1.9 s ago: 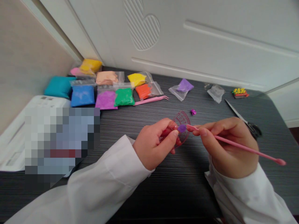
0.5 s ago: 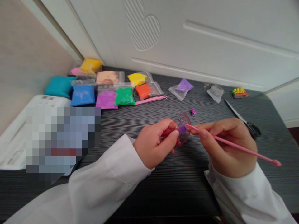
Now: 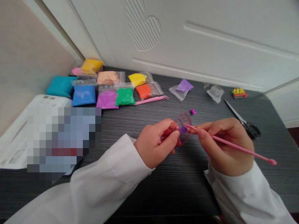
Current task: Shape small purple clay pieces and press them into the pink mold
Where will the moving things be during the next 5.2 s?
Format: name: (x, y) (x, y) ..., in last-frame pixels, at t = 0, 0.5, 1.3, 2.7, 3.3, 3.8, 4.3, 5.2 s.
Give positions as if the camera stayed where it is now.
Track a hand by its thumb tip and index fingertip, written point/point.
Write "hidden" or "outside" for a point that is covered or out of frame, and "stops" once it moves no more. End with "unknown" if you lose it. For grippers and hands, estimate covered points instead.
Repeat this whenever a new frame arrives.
clear pink protractor: (181, 128) (173, 120) (178, 126) (178, 128) (178, 125) (158, 113) (154, 113) (154, 113)
pink sculpting stick: (229, 144) (217, 120) (208, 116) stops
small purple clay petal: (183, 130) (174, 118) (183, 124) (183, 127) (182, 125) (186, 126) (182, 131) (181, 131)
left hand: (180, 135)/(181, 137) (174, 120)/(171, 123) (179, 136)/(183, 128) (180, 138)/(183, 130) (178, 135)/(181, 125) (159, 114)/(156, 104) (180, 137)/(178, 127) (179, 133)/(179, 132)
right hand: (197, 136)/(208, 137) (212, 116)/(208, 110) (191, 132)/(187, 123) (190, 133)/(187, 124) (190, 133)/(188, 127) (194, 129)/(192, 128) (187, 132)/(186, 131) (188, 131)/(184, 132)

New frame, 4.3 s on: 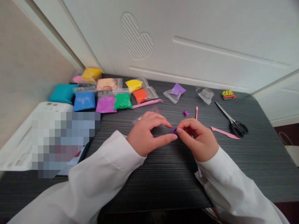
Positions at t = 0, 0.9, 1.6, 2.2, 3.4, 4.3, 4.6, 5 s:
left hand: (172, 135)/(171, 127) (171, 132)/(172, 132) (172, 132)/(172, 132) (172, 131)/(173, 131) (171, 127)/(171, 134) (174, 134)/(173, 133) (175, 138)/(174, 134) (174, 135)/(173, 134)
right hand: (179, 131)/(178, 130) (179, 130)/(176, 131) (177, 131)/(177, 132) (179, 131)/(178, 131) (181, 139)/(173, 132) (178, 134)/(177, 133) stops

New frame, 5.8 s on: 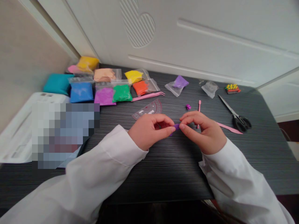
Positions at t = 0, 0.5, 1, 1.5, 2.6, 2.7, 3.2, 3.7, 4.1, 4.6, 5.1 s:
small purple clay petal: (177, 126) (175, 135) (174, 133) (173, 137) (175, 134) stops
left hand: (176, 129)/(174, 128) (168, 128)/(168, 129) (169, 134)/(169, 131) (170, 136)/(170, 130) (170, 137)/(169, 131) unknown
right hand: (182, 128)/(181, 128) (179, 134)/(178, 135) (179, 132)/(178, 133) (178, 138)/(177, 138) (177, 131)/(177, 132) (177, 131)/(177, 132) (175, 130)/(176, 132) (176, 131)/(177, 132) (178, 132)/(179, 133) (177, 131)/(178, 132) (176, 130)/(177, 131)

